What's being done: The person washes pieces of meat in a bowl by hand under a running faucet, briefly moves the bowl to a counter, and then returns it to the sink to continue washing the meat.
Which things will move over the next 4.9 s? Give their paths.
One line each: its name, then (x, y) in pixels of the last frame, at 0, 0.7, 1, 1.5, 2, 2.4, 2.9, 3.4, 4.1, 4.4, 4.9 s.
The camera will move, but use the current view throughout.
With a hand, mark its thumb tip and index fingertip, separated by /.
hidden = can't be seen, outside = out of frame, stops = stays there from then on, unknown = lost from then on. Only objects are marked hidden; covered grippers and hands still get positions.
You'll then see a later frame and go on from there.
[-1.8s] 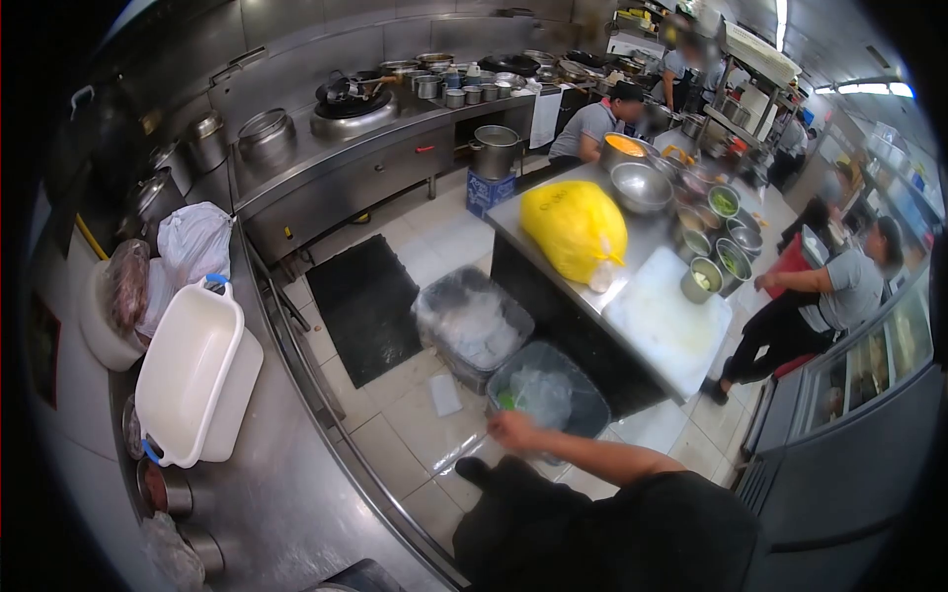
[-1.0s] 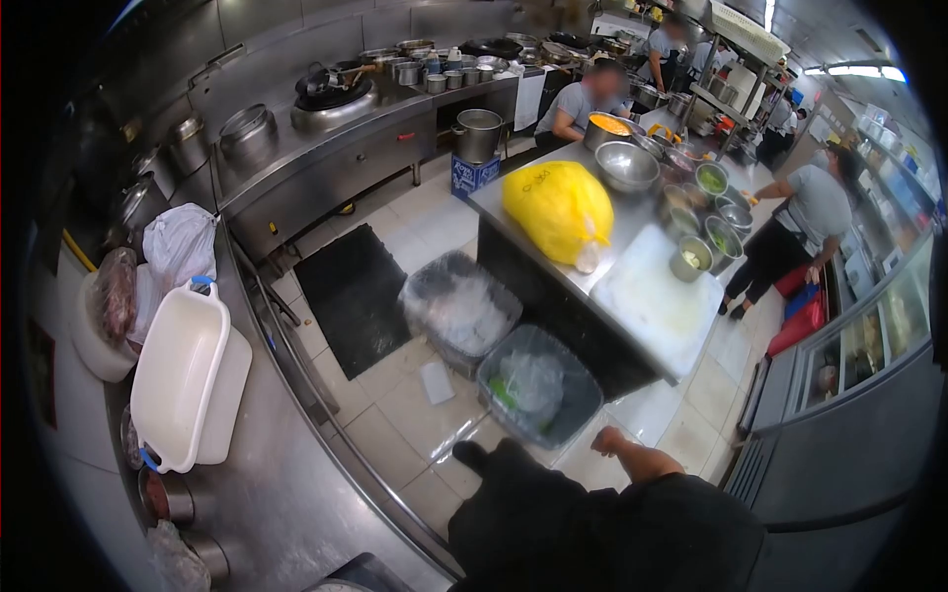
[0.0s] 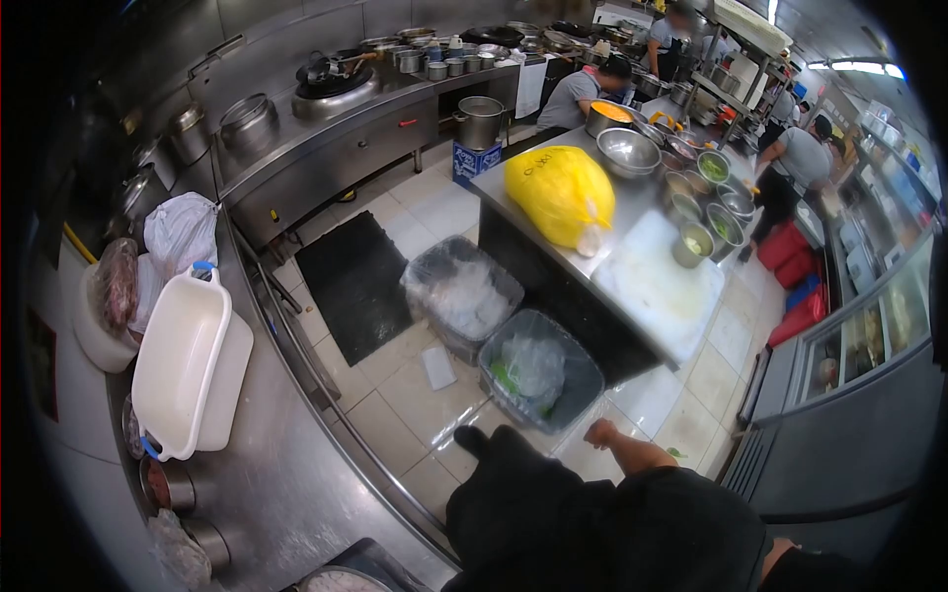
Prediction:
left hand: (304, 546)/(296, 541) (306, 553)/(296, 549) (309, 576)/(297, 573) outside outside outside outside outside outside outside outside
right hand: (588, 436)/(591, 445) (584, 435)/(587, 442) (565, 427)/(569, 434) (444, 420)/(445, 418) (342, 584)/(332, 580) outside outside outside outside outside outside

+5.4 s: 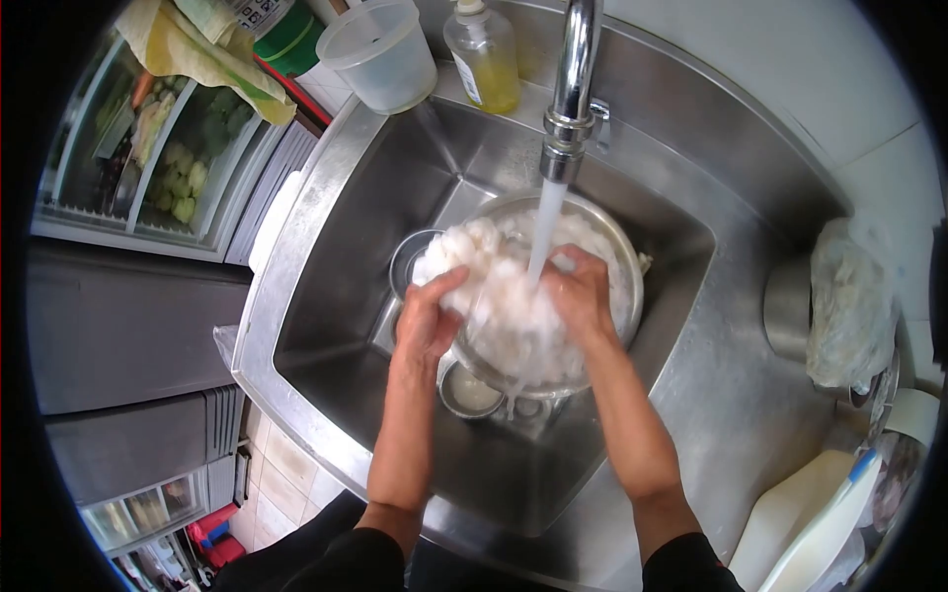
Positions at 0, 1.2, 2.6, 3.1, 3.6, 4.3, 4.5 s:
bunch of pale raw meat pieces: (477, 271) (528, 300) (525, 289) (525, 284) (513, 288) (518, 295) (519, 298)
left hand: (464, 273)/(468, 246) (504, 280)/(490, 274) (495, 261)/(504, 264) (516, 274)/(515, 268) (504, 277)/(507, 277) stops
right hand: (532, 259)/(542, 269) (525, 280)/(543, 263) (522, 270)/(544, 253) (532, 279)/(542, 258) stops

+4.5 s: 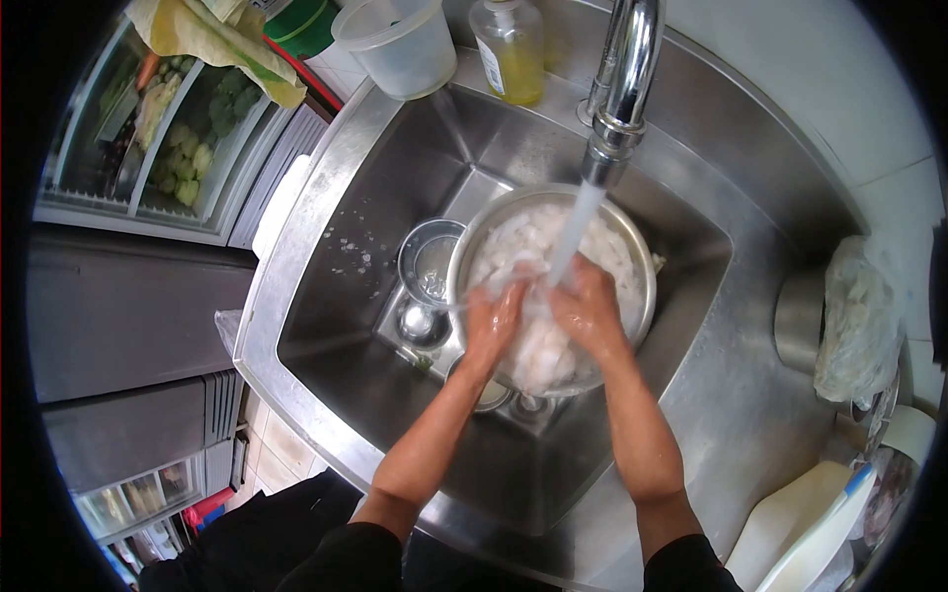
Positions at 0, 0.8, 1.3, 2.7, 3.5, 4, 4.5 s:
left hand: (523, 277)/(526, 275) (504, 258)/(512, 276) (504, 255)/(508, 273) (525, 277)/(495, 258) (543, 309)/(538, 271) (536, 300)/(523, 293) (531, 296)/(531, 284)
right hand: (545, 283)/(554, 262) (534, 292)/(545, 276) (541, 290)/(543, 275) (553, 284)/(546, 279) (546, 256)/(543, 271) (532, 277)/(536, 278) (540, 284)/(535, 282)

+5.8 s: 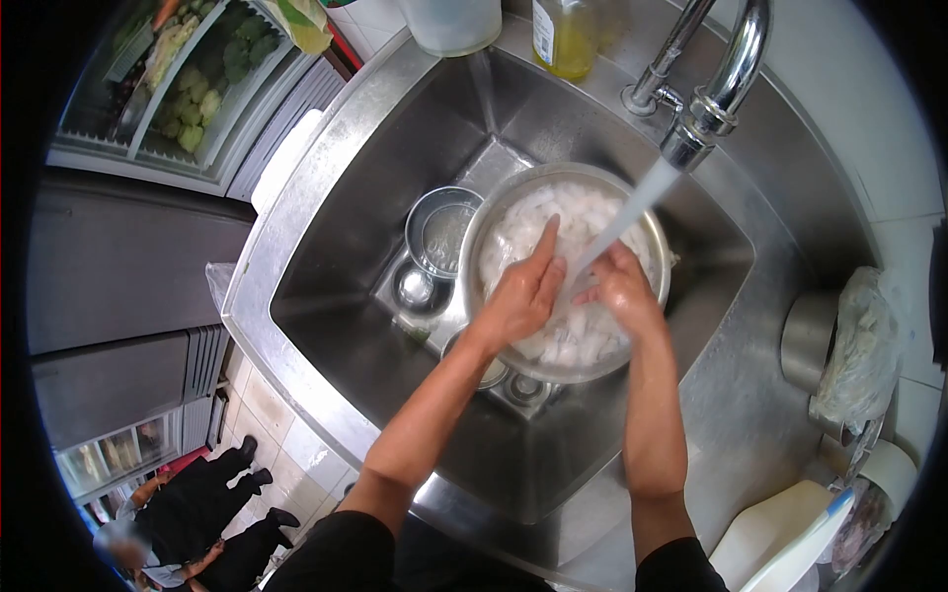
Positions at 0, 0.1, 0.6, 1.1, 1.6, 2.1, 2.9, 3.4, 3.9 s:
bunch of pale raw meat pieces: (572, 284) (573, 278) (563, 260) (563, 259) (564, 261) (565, 264) (554, 261) (552, 260) (558, 270)
left hand: (560, 261)/(548, 218) (563, 259)/(553, 219) (548, 275)/(561, 228) (553, 272)/(561, 233) (562, 274)/(565, 239) (562, 277)/(559, 238) (550, 268)/(546, 238) (547, 267)/(553, 249) (559, 281)/(559, 244)
right hand: (592, 252)/(579, 244) (587, 256)/(578, 239) (566, 266)/(565, 245) (571, 265)/(564, 241) (581, 268)/(569, 246) (580, 266)/(571, 246) (577, 272)/(570, 242) (575, 276)/(566, 274) (580, 278)/(567, 284)

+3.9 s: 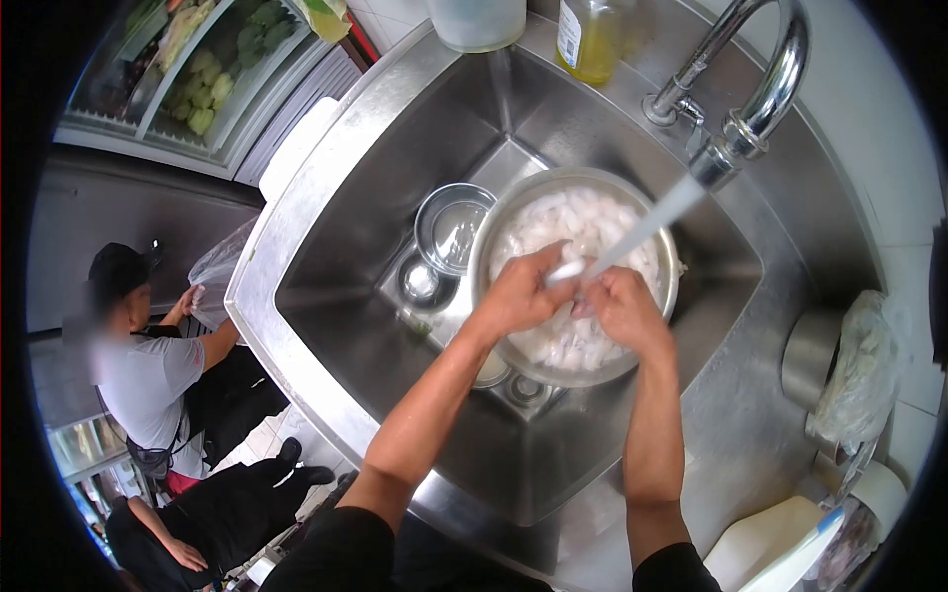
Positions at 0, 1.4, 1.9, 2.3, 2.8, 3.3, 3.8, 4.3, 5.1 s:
bunch of pale raw meat pieces: (567, 274) (567, 276) (579, 277) (576, 271) (576, 252) (594, 272) (596, 255) (575, 259) (583, 263)
left hand: (569, 285)/(570, 248) (565, 284)/(572, 239) (585, 287)/(594, 256) (584, 279)/(590, 253) (566, 259)/(573, 248) (625, 220)/(623, 219) (608, 214)/(601, 184) (571, 311)/(572, 274) (585, 305)/(555, 268)
right hand: (589, 284)/(576, 288) (580, 259)/(578, 248) (586, 256)/(583, 254) (585, 246)/(585, 248) (599, 260)/(595, 226) (565, 312)/(578, 276) (579, 270)/(587, 241) (583, 240)/(593, 229) (595, 222)/(618, 249)

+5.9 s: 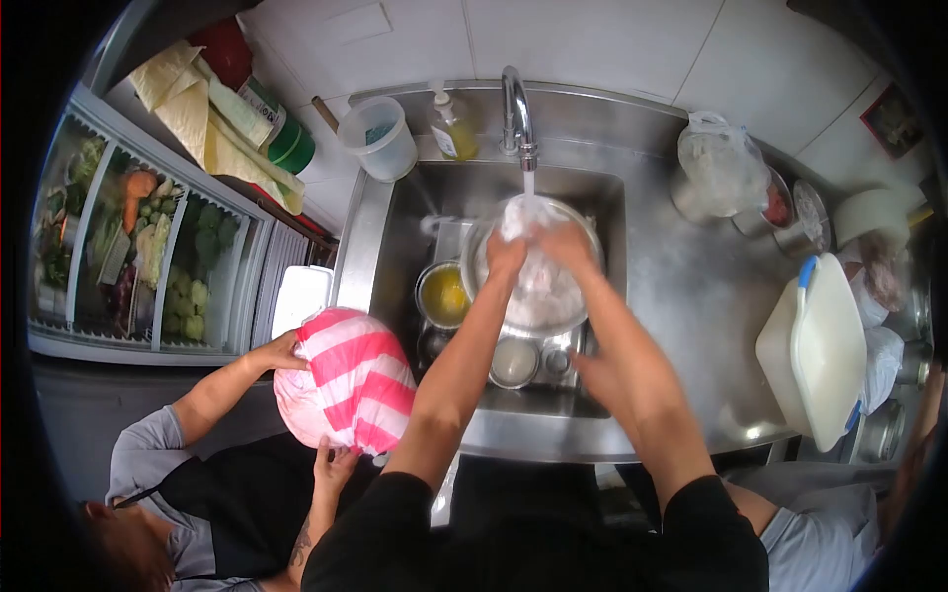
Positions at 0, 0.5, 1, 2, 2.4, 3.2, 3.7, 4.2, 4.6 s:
large round metal bowl: (530, 266) (529, 267) (522, 273) (460, 391) (427, 407) (419, 401) stops
bunch of pale raw meat pieces: (526, 222) (537, 265) (529, 267) (458, 398) (424, 424) (415, 424) stops
left hand: (523, 241)/(510, 228) (527, 261)/(509, 257) (476, 288)/(462, 287) (403, 458)/(391, 445) (370, 474)/(360, 458) (361, 464)/(354, 451) stops
right hand: (531, 229)/(547, 227) (578, 248)/(593, 237) (578, 240)/(592, 229) (497, 313)/(511, 302) (465, 346)/(479, 334) stops

